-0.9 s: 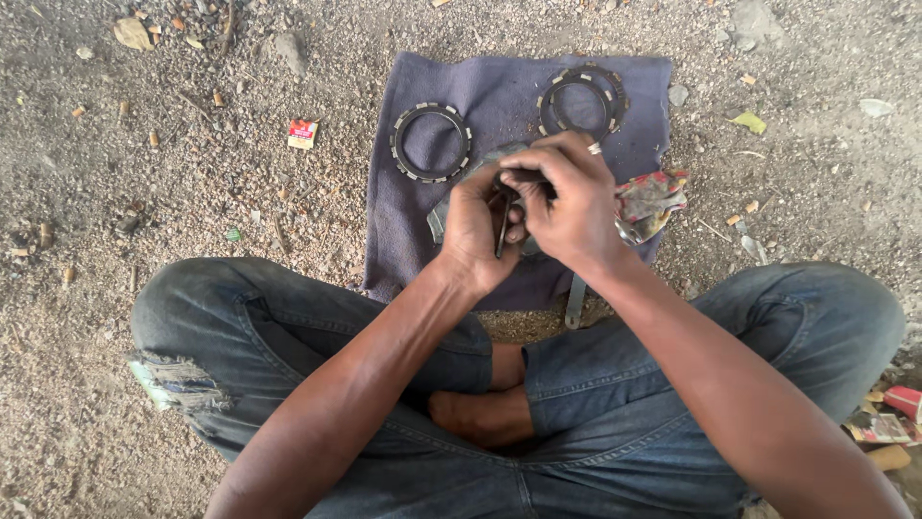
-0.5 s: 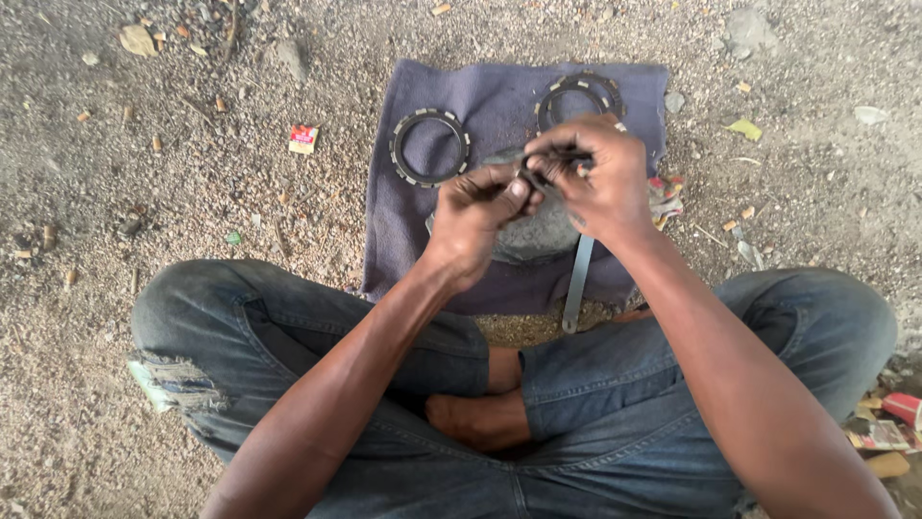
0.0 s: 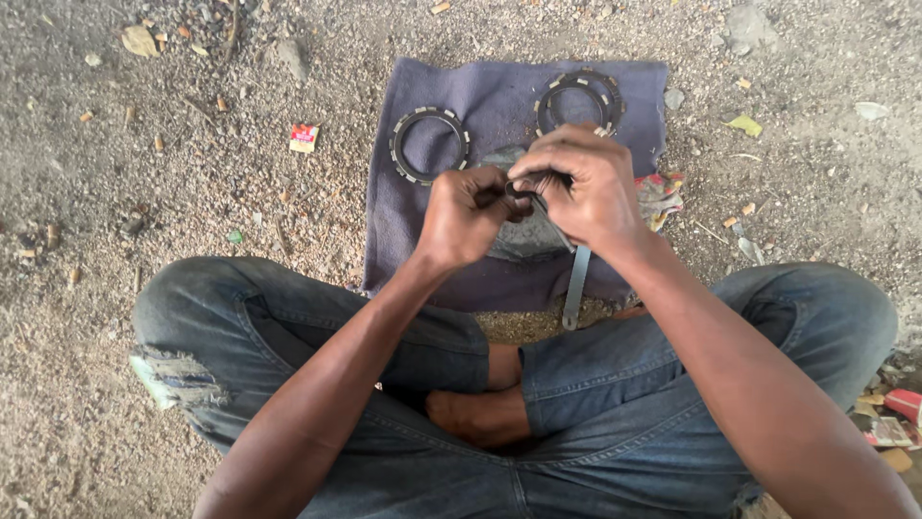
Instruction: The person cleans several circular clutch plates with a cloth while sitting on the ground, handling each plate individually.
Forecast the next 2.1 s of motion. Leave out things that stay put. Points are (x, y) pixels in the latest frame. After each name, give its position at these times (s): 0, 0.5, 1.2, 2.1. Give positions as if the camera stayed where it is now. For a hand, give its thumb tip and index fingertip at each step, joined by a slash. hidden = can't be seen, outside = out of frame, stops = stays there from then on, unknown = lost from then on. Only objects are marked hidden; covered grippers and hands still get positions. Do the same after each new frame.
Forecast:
right hand: (529, 170)/(518, 165) (531, 188)/(520, 180) (549, 185)/(526, 173) (533, 186)/(523, 173)

